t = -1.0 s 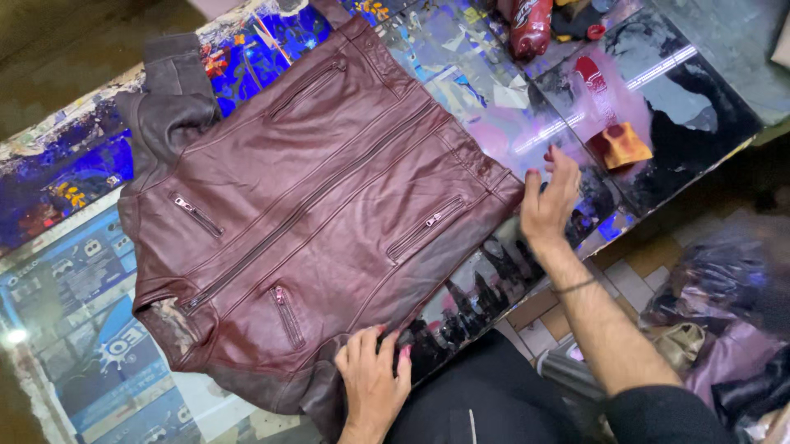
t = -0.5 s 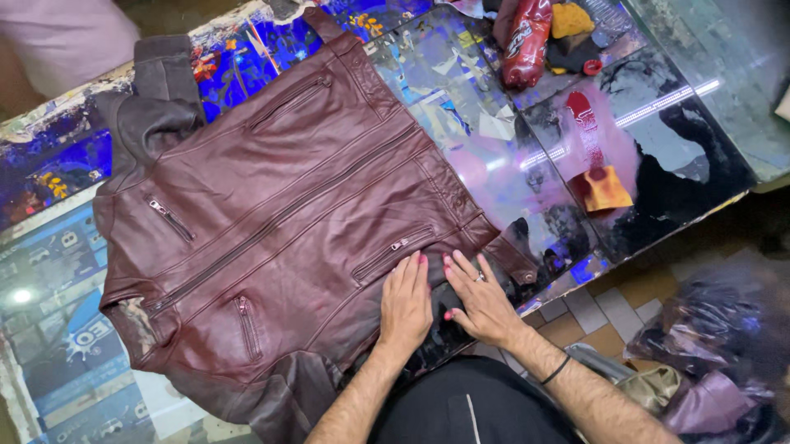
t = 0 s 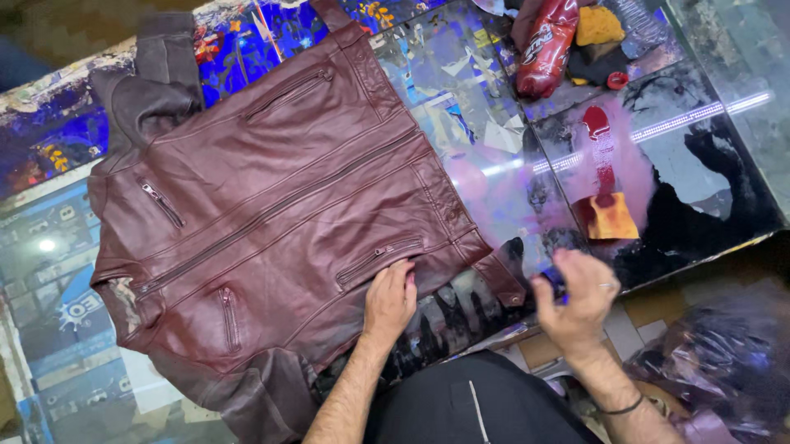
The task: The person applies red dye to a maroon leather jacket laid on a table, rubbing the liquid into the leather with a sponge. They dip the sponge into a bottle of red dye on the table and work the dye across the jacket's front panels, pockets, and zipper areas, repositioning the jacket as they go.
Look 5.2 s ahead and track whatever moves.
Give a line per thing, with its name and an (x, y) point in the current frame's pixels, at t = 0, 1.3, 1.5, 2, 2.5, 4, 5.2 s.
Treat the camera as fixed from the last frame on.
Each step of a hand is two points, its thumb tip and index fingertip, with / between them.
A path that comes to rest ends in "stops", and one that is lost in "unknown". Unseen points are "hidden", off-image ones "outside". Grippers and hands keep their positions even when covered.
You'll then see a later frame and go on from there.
maroon leather jacket: (278, 216) (290, 207) (290, 207) (290, 207) (304, 204) (312, 203) (310, 196)
orange sponge stained with red dye: (609, 217) (611, 214) (573, 252) (460, 260) (442, 284) (382, 270) (395, 267)
left hand: (411, 279)/(410, 260) (408, 309)/(414, 282) (409, 308)/(416, 282) (397, 309)/(413, 288) (381, 269)/(389, 260) (372, 300)/(378, 251) (356, 278)/(366, 259)
right hand: (530, 280)/(552, 255) (613, 225)/(619, 198) (599, 265)/(595, 232) (478, 269)/(475, 239) (459, 299)/(465, 269) (390, 279)/(383, 265) (387, 282)/(389, 265)

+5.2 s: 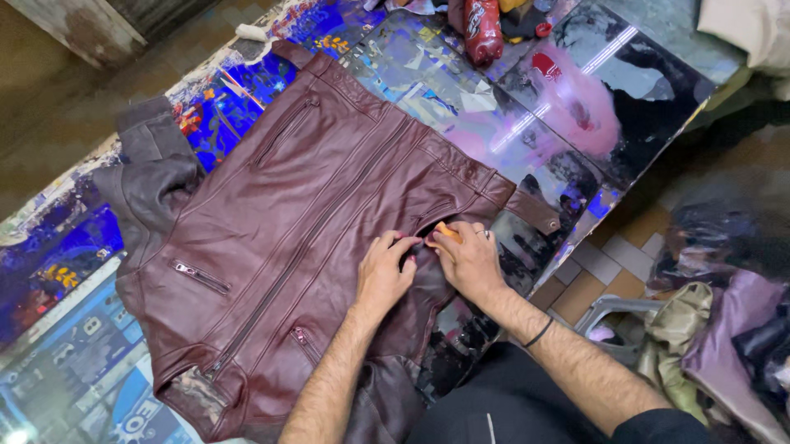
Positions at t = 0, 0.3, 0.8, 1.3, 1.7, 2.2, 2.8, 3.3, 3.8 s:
maroon leather jacket: (315, 237) (308, 242) (297, 244) (299, 248) (301, 247) (303, 240) (293, 251) stops
orange sponge stained with red dye: (446, 232) (449, 243) (437, 250) (434, 257) (423, 259) (436, 250) (407, 265) (411, 261) (424, 253)
left hand: (413, 259)/(416, 237) (426, 247)/(416, 226) (416, 242)/(405, 226) (383, 268)/(372, 269) (396, 264)/(386, 256) (388, 270)/(390, 262) (377, 293)/(377, 290) (375, 294)/(378, 289) (380, 289)/(381, 285)
right hand: (441, 252)/(437, 236) (442, 263)/(436, 245) (430, 269)/(427, 252) (426, 271)/(420, 257) (416, 274)/(409, 259) (427, 268)/(418, 255) (406, 282)/(397, 269) (409, 280)/(398, 265) (420, 272)/(413, 257)

